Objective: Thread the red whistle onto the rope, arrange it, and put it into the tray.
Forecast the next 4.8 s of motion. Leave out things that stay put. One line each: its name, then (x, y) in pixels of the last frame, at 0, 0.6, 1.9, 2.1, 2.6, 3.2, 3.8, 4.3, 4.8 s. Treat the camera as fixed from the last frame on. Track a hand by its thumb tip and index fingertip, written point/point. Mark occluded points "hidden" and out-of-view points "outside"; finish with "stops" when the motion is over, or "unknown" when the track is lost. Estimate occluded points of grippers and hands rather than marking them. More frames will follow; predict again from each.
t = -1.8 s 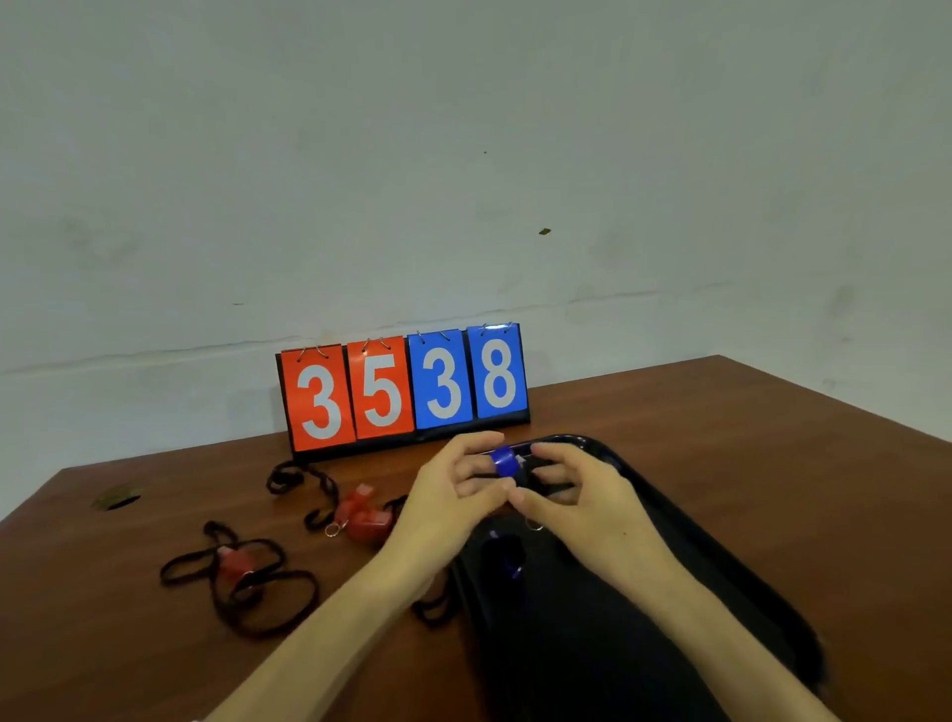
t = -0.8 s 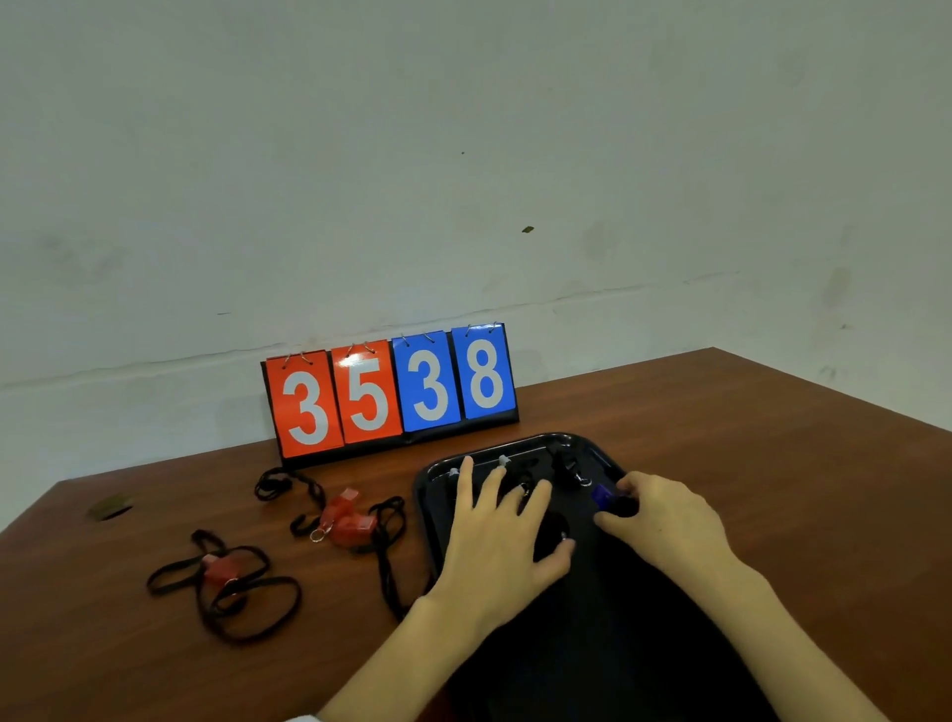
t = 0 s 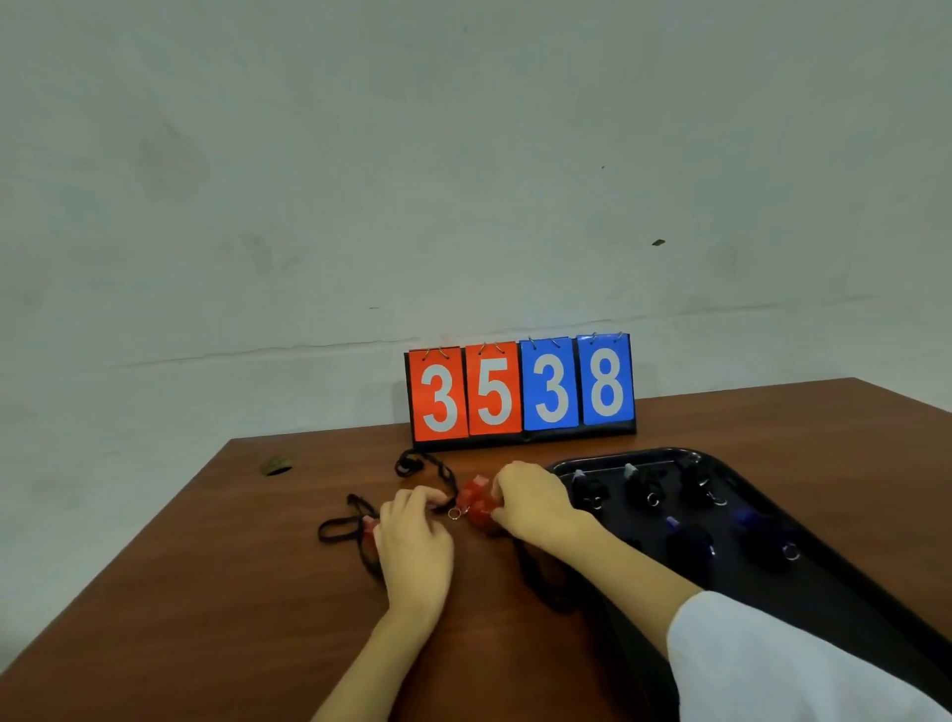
red whistle with black cord: (483, 511) (494, 457) (598, 333) (561, 385) (575, 447) (518, 517) (561, 447) (519, 535) (526, 491)
left hand: (431, 519)/(447, 494) (482, 476)/(481, 467) (484, 534)/(485, 490) (551, 500)/(526, 438) (554, 498)/(554, 513) (533, 475)/(539, 481) (563, 477)/(565, 506) (539, 479)/(523, 498) (539, 477)/(543, 518)
right hand: (488, 504)/(498, 497) (478, 471)/(476, 463) (602, 334)/(596, 354) (553, 387)/(538, 398) (578, 456)/(569, 454) (536, 523)/(532, 524) (573, 462)/(573, 457) (539, 532)/(536, 531) (547, 502)/(538, 493)

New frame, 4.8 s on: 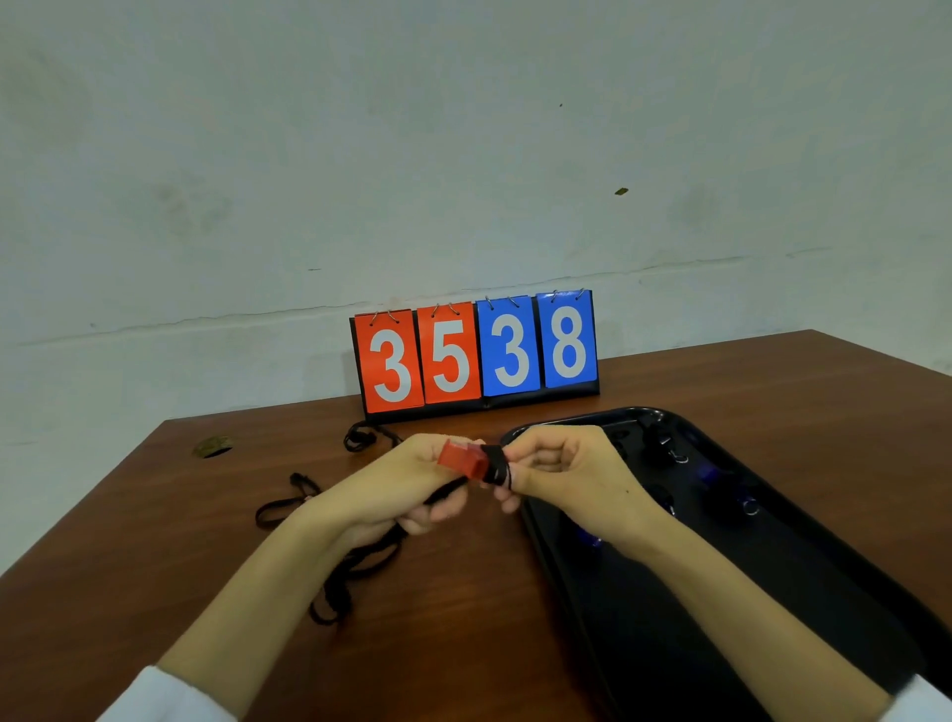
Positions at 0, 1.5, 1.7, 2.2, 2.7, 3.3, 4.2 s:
red whistle with black cord: (478, 463) (485, 460) (500, 434) (514, 440) (466, 524) (501, 427) (508, 448)
left hand: (491, 447)/(498, 491) (487, 440)/(478, 498) (501, 454)/(503, 501) (512, 456)/(504, 489) (495, 455)/(467, 487) (489, 430)/(498, 466) (495, 438)/(505, 428)
right hand: (501, 473)/(490, 464) (508, 472)/(498, 464) (522, 449)/(512, 441) (533, 449)/(531, 445) (487, 522)/(481, 521) (519, 444)/(507, 437) (518, 456)/(519, 439)

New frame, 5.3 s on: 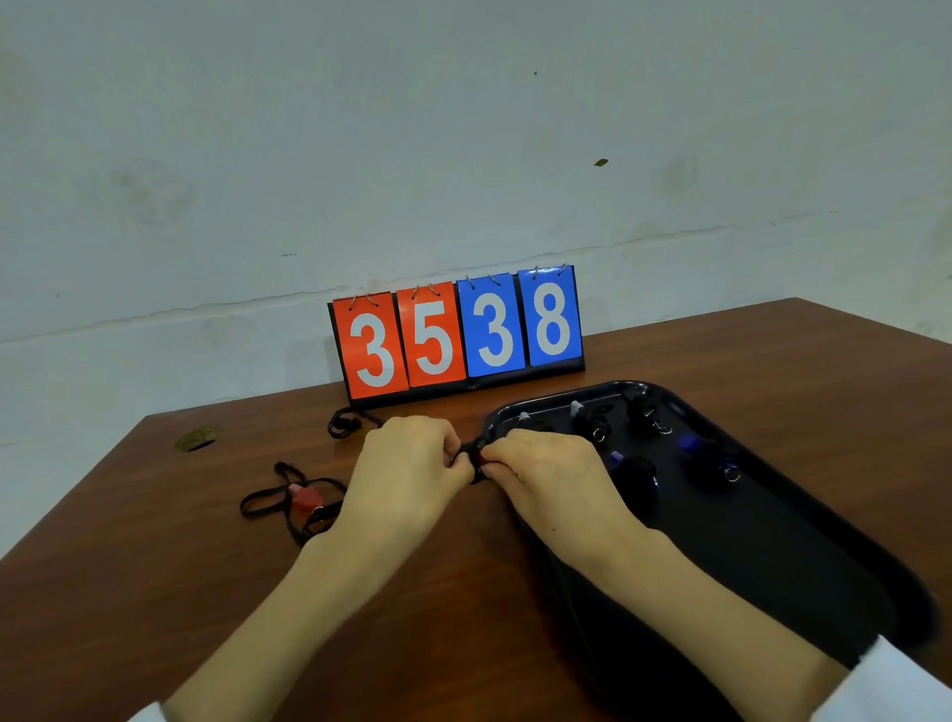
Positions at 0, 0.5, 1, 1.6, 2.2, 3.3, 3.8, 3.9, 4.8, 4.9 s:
red whistle with black cord: (476, 457) (473, 461) (473, 454) (481, 448) (476, 461) (624, 547) (642, 582) (633, 588) (642, 598) (643, 599)
left hand: (473, 435)/(467, 433) (461, 447)/(478, 453) (462, 447)/(470, 442) (465, 440)/(491, 416) (469, 448)/(481, 436) (608, 533)/(616, 520) (651, 567)/(657, 557) (625, 538)/(632, 518) (351, 483)/(365, 461) (355, 480)/(363, 453)
right hand: (483, 465)/(483, 468) (483, 456)/(477, 442) (487, 452)/(483, 440) (494, 444)/(489, 430) (483, 459)/(480, 448) (623, 570)/(631, 498) (635, 593)/(631, 551) (627, 582)/(634, 537) (395, 445)/(417, 442) (393, 435)/(412, 426)

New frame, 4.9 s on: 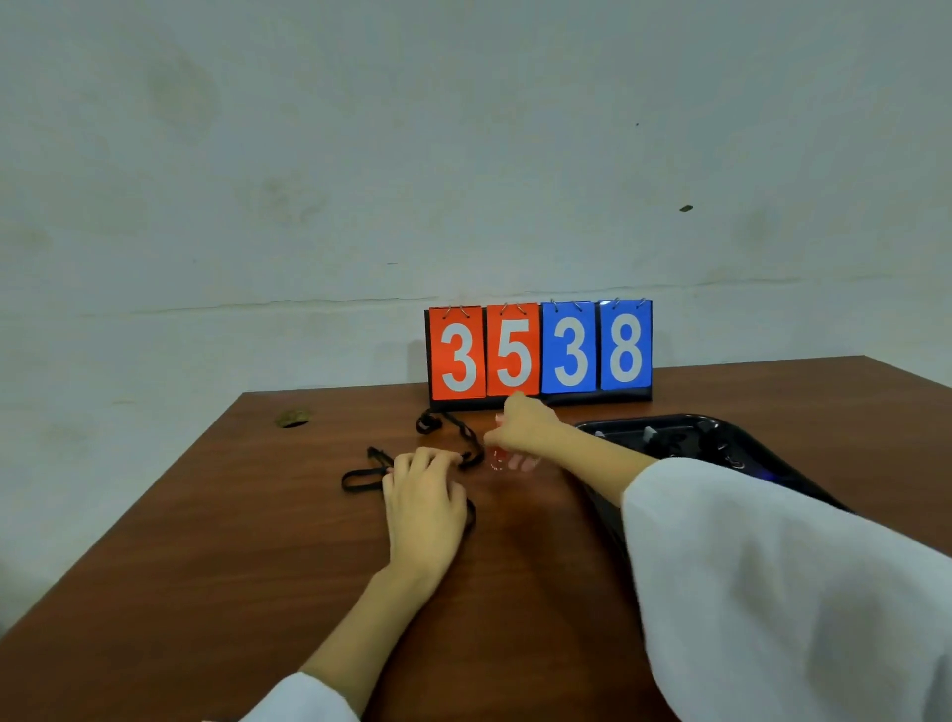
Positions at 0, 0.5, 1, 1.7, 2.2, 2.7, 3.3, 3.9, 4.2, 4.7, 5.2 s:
red whistle with black cord: (501, 447) (620, 352) (650, 414) (699, 409) (688, 409) (654, 339) (603, 456) (592, 445) (626, 414) (609, 475) (577, 467)
left hand: (453, 471)/(459, 448) (541, 468)/(540, 482) (451, 435)/(478, 455) (421, 465)/(412, 448) (444, 460)/(439, 425) (660, 419)/(663, 404) (579, 471)/(582, 467) (598, 435)/(596, 473) (617, 448)/(618, 476) (631, 460)/(606, 489) (590, 424)/(562, 456)
right hand: (484, 436)/(499, 431) (619, 338)/(601, 324) (637, 416)/(641, 404) (681, 409)/(690, 395) (670, 414)/(678, 399) (641, 349)/(640, 339) (605, 463)/(582, 426) (606, 472)/(601, 459) (624, 434)/(631, 422) (594, 493)/(587, 481) (591, 487)/(593, 469)

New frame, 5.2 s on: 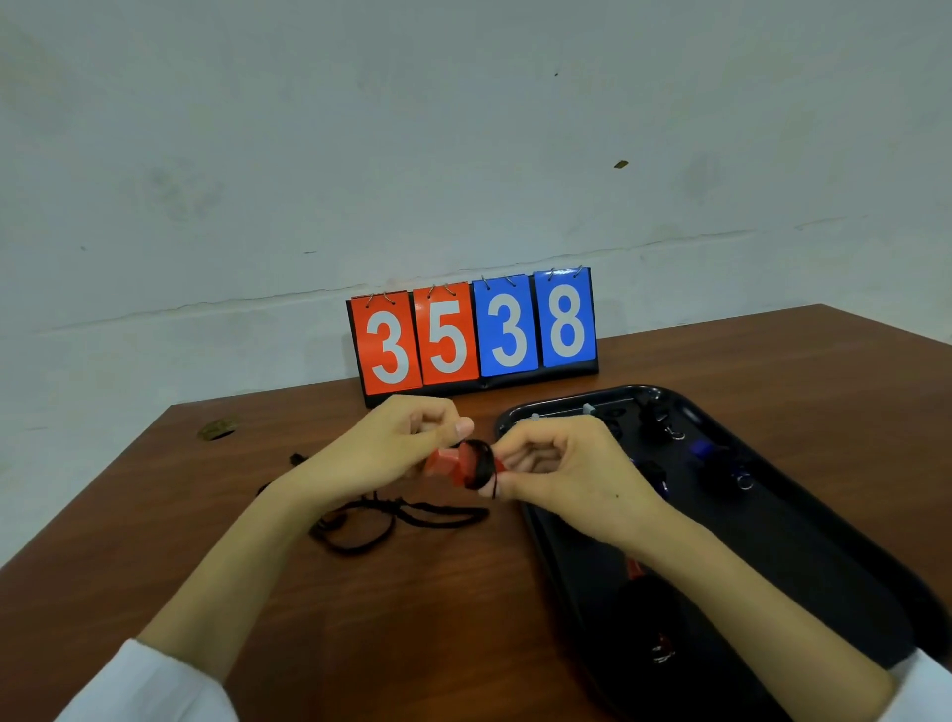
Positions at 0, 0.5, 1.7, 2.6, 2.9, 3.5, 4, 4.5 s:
red whistle with black cord: (467, 464) (496, 416) (470, 501) (518, 419) (511, 445) (469, 483) (504, 409) (504, 442)
left hand: (478, 416)/(459, 452) (483, 456)/(521, 393) (497, 442)/(484, 452) (514, 443)/(505, 471) (513, 458)/(487, 474) (480, 426)/(463, 458) (500, 446)/(488, 480) (501, 463)/(500, 459)
right hand: (480, 486)/(479, 466) (503, 445)/(508, 431) (487, 511)/(479, 492) (527, 437)/(532, 427) (518, 461)/(515, 442) (490, 496)/(476, 483) (515, 433)/(512, 419) (518, 452)/(514, 437)

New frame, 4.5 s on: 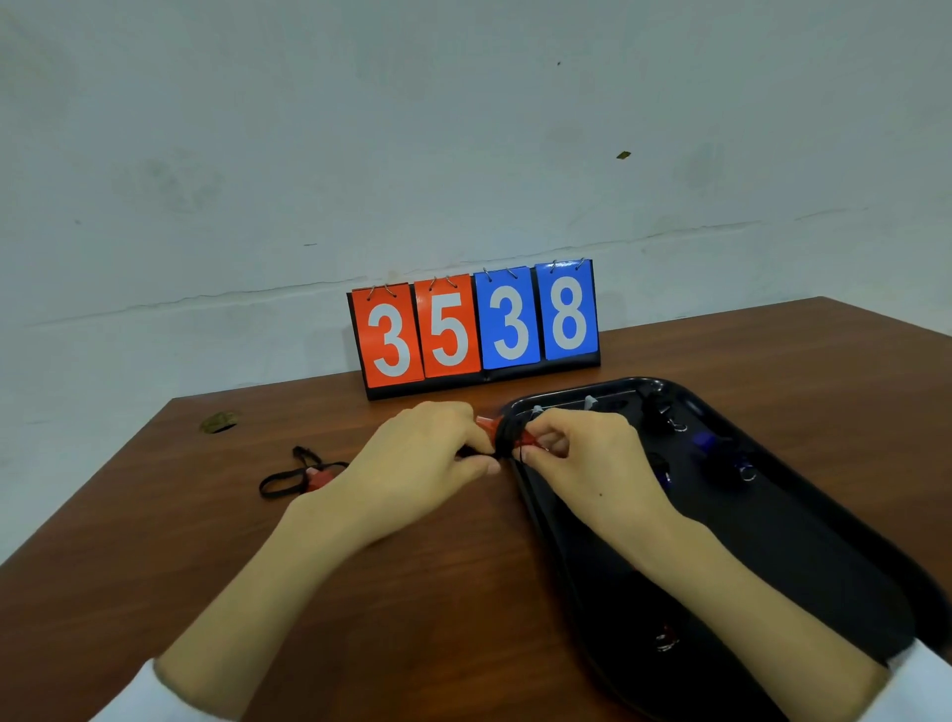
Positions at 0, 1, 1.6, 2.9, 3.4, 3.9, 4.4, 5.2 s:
red whistle with black cord: (506, 433) (507, 437) (508, 446) (496, 472) (493, 479) (491, 472) (500, 452) (744, 542)
left hand: (503, 454)/(502, 451) (489, 420)/(500, 405) (492, 433)/(501, 405) unknown
right hand: (520, 443)/(516, 429) (511, 442)/(513, 435) (510, 452)/(512, 448) (509, 468)/(508, 461) (498, 482)/(502, 480) (499, 474)/(501, 469) (512, 453)/(507, 445) (699, 542)/(712, 483)

